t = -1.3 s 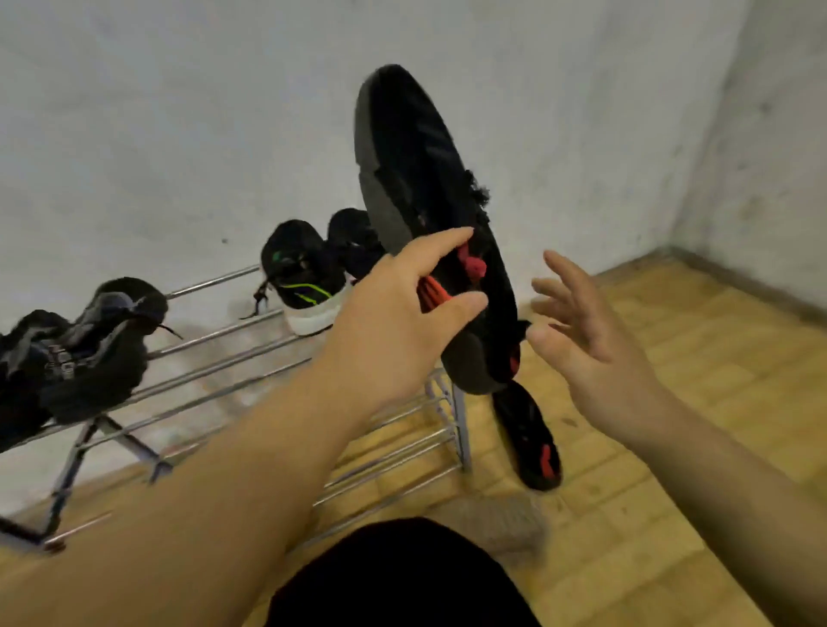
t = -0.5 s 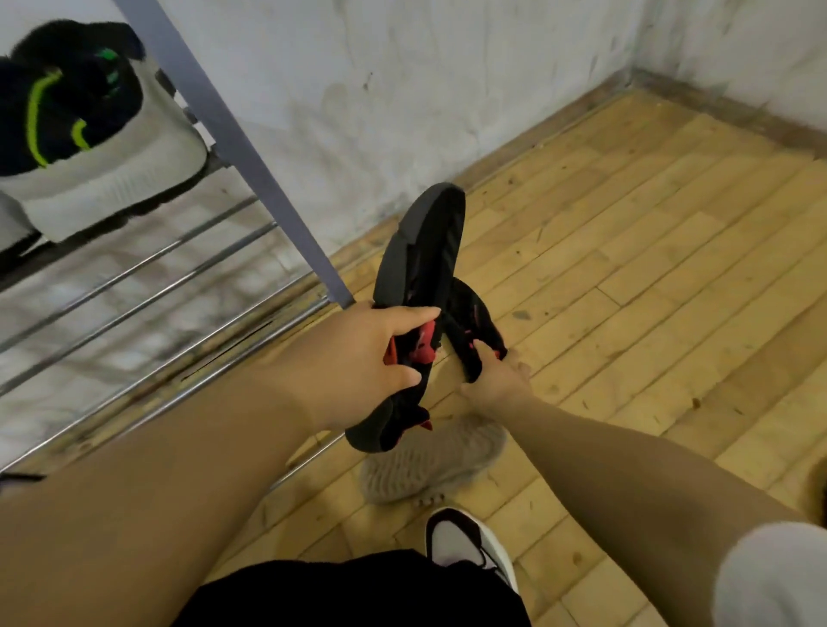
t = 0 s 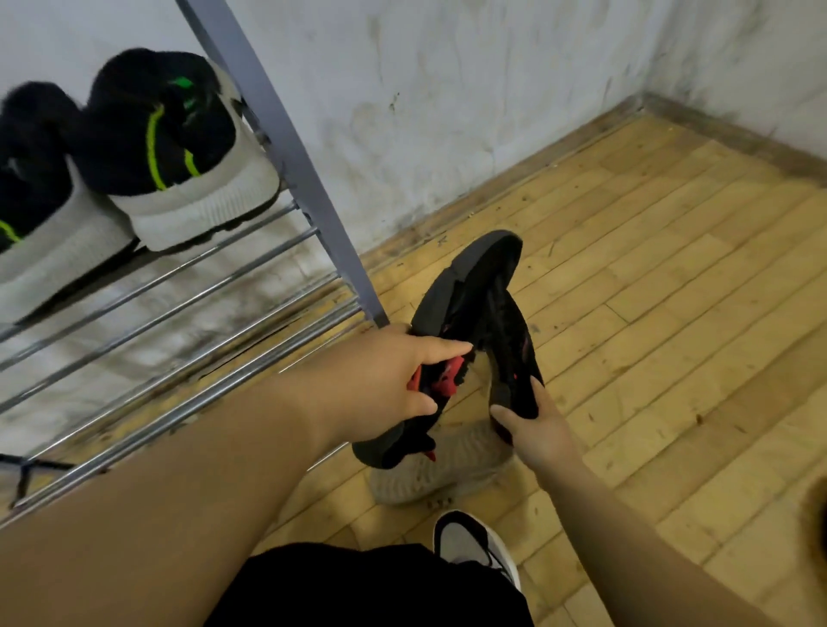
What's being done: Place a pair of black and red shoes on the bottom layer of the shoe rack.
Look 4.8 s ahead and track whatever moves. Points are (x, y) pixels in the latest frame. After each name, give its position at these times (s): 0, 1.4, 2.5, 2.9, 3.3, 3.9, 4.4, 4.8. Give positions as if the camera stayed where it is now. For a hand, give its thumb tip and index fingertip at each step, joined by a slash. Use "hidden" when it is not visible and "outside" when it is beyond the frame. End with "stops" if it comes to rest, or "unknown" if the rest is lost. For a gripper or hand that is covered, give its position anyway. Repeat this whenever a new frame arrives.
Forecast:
black and red shoe: (442, 343) hidden (252, 518) (260, 464) (263, 459) (277, 415) stops
black and red shoe: (512, 362) hidden (336, 415) (331, 381) (334, 382) (334, 384) (318, 391) (319, 391)

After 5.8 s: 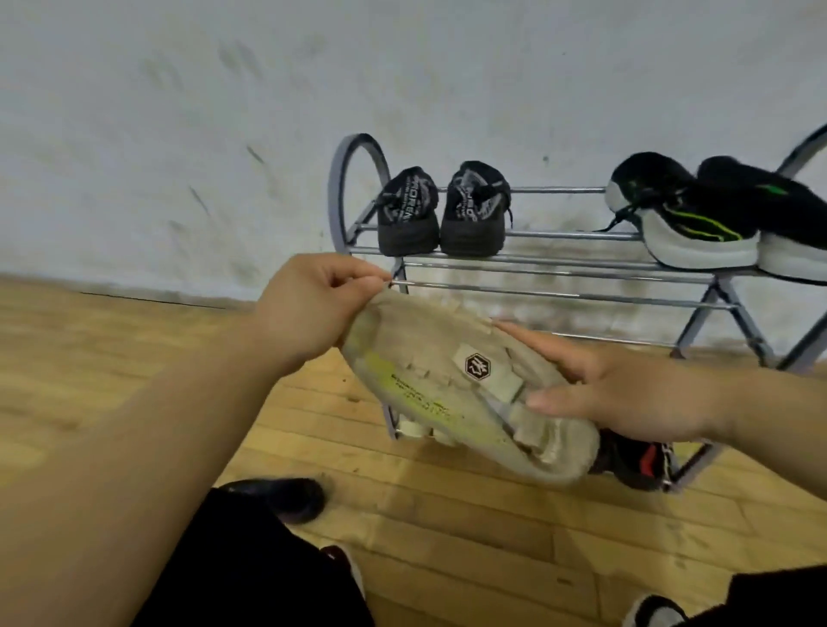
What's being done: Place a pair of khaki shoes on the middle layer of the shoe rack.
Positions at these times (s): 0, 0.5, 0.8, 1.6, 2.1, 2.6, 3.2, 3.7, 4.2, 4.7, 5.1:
khaki shoe with black badge: (468, 385) (282, 360) (58, 552) (161, 543) (164, 524) (133, 320) (604, 110) (512, 116) (521, 117) (430, 161) (406, 386)
khaki shoe with laces: hidden outside outside outside outside (42, 388) (413, 258) (542, 284) (570, 286) (593, 302) (617, 412)
left hand: (375, 280)/(389, 286) (166, 307)/(188, 290) outside outside outside/(86, 585) outside (376, 180)/(354, 133) (496, 99)/(470, 105) (486, 136)/(426, 79) (388, 167)/(365, 62) (388, 356)/(421, 308)
right hand: (520, 398)/(488, 317) (308, 317)/(257, 268) (31, 534)/(3, 519) (159, 545)/(158, 507) (165, 515)/(161, 494) (146, 291)/(137, 273) (695, 134)/(695, 72) (605, 156)/(599, 106) (564, 240)/(574, 150) (611, 339)/(601, 225) (636, 413)/(595, 358)

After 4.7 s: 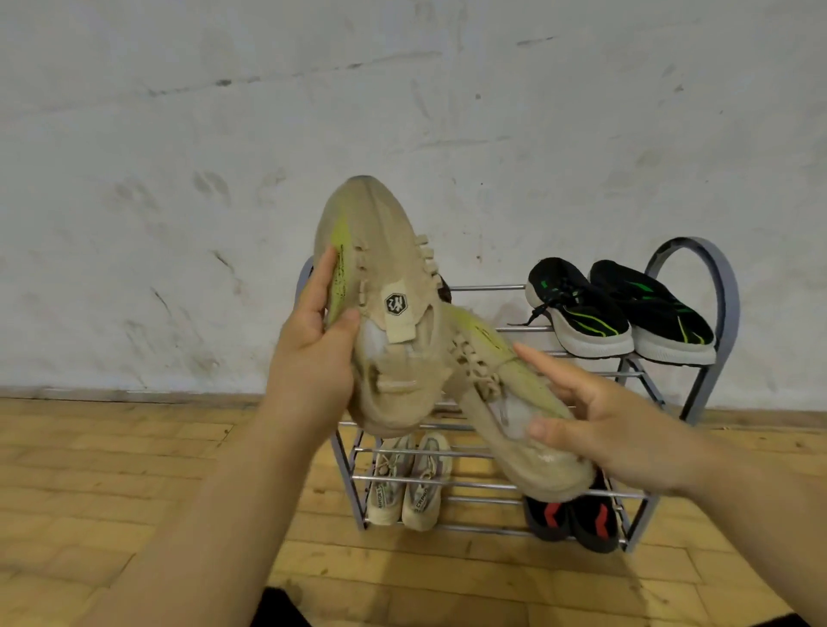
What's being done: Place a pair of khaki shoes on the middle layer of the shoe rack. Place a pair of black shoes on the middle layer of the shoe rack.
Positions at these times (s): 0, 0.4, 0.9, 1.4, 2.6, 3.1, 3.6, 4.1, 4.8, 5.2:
khaki shoe with black badge: (381, 304) (373, 482) (448, 428) (501, 407) (570, 385) (576, 382) (576, 382) hidden hidden hidden
khaki shoe with laces: (510, 403) (549, 487) (550, 414) (564, 399) (625, 394) stops
left hand: (350, 308)/(330, 242) (355, 455)/(382, 409) (432, 411)/(427, 381) (488, 376)/(478, 372) (599, 436)/(569, 381) (591, 437)/(563, 403) outside outside outside outside
right hand: (526, 432)/(509, 344) (562, 487)/(528, 439) (554, 421)/(559, 381) (555, 406)/(569, 372) (619, 427)/(623, 398) (642, 464)/(629, 413) outside outside outside outside

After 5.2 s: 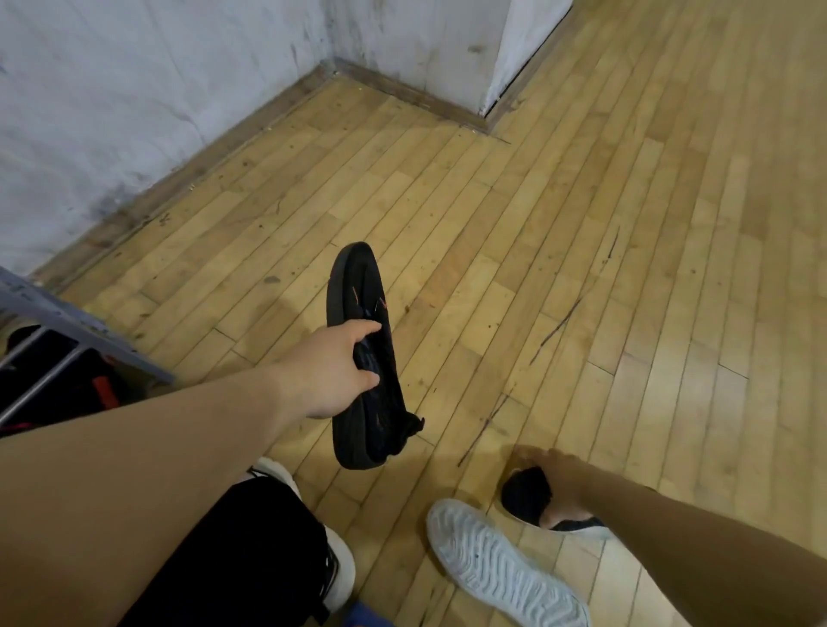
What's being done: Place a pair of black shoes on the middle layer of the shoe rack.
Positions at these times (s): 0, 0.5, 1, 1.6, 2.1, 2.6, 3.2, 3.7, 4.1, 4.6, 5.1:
black shoe with orange marks: (367, 356) (344, 327) (328, 345) (240, 345) hidden hidden hidden hidden hidden hidden hidden
white shoe with black sole: (556, 504) (459, 374) (452, 397) (452, 397) hidden hidden hidden hidden hidden hidden hidden
white sneaker: (507, 569) (507, 569) (481, 575) (357, 505) (357, 505) hidden hidden hidden hidden hidden hidden
left hand: (374, 374)/(377, 317) (359, 344)/(356, 288) (347, 360)/(347, 303) (276, 356)/(281, 294) unknown
right hand: (539, 531)/(524, 452) (435, 388)/(450, 324) (442, 551)/(436, 471) (348, 388)/(360, 340) outside unknown

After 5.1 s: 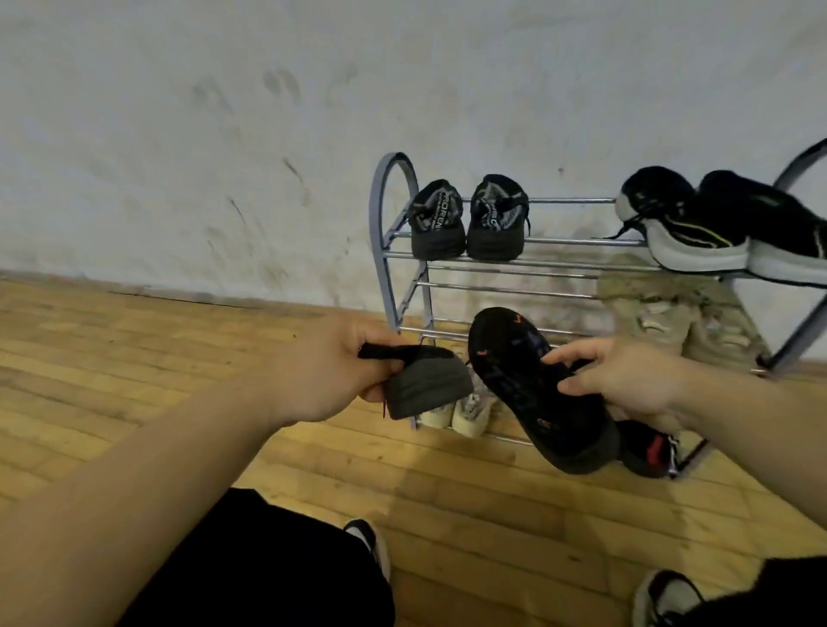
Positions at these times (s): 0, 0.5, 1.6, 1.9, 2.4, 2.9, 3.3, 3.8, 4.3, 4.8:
black shoe with orange marks: (540, 390) (497, 322) (474, 295) (474, 295) (478, 301) (469, 300) (450, 299) (438, 300) (436, 300) (426, 289)
black shoe with orange marks: (420, 378) (423, 374) (517, 402) (551, 382) (563, 318) (533, 303) (520, 302) (501, 303) (479, 300) (477, 296)
left hand: (390, 364)/(422, 362) (403, 364)/(424, 363) (494, 388)/(525, 369) (512, 360)/(525, 333) (488, 350)/(474, 303) (473, 333)/(457, 297) (450, 327)/(431, 297) (434, 329)/(423, 292) (426, 333)/(421, 296) (411, 349)/(407, 309)
right hand: (560, 389)/(542, 366) (504, 329)/(505, 306) (512, 370)/(486, 368) (575, 382)/(545, 344) (573, 333)/(574, 298) (546, 303)/(547, 288) (504, 321)/(531, 292) (480, 338)/(509, 289) (456, 333)/(485, 288) (451, 348)/(468, 297)

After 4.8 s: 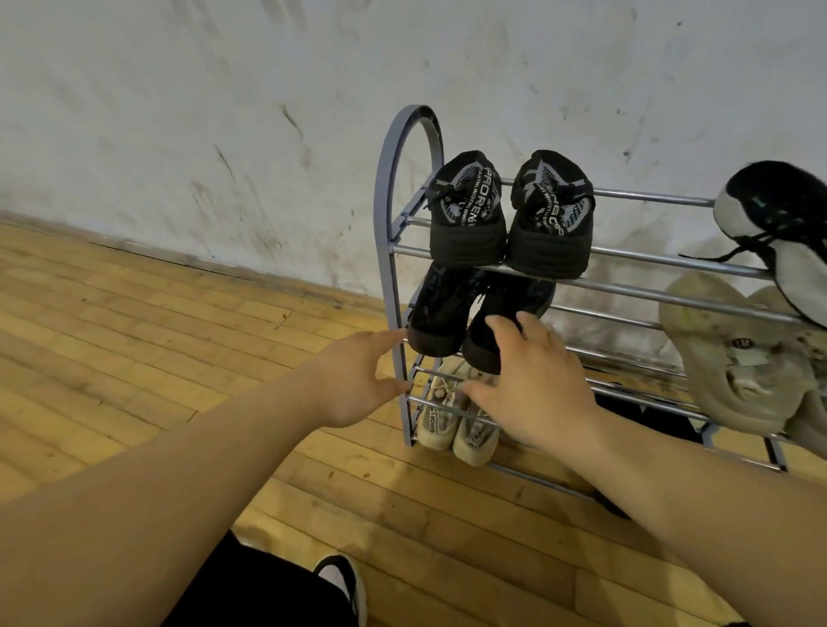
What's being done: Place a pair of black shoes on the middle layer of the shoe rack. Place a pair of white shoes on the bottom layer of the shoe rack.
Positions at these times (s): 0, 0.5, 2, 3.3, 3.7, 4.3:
black shoe with orange marks: (507, 319) (521, 292) stops
left hand: (407, 377)/(407, 319) (10, 494)/(1, 421) (15, 523)/outside unknown
right hand: (461, 381)/(491, 312) (46, 441)/(95, 363) (64, 534)/(69, 454) unknown

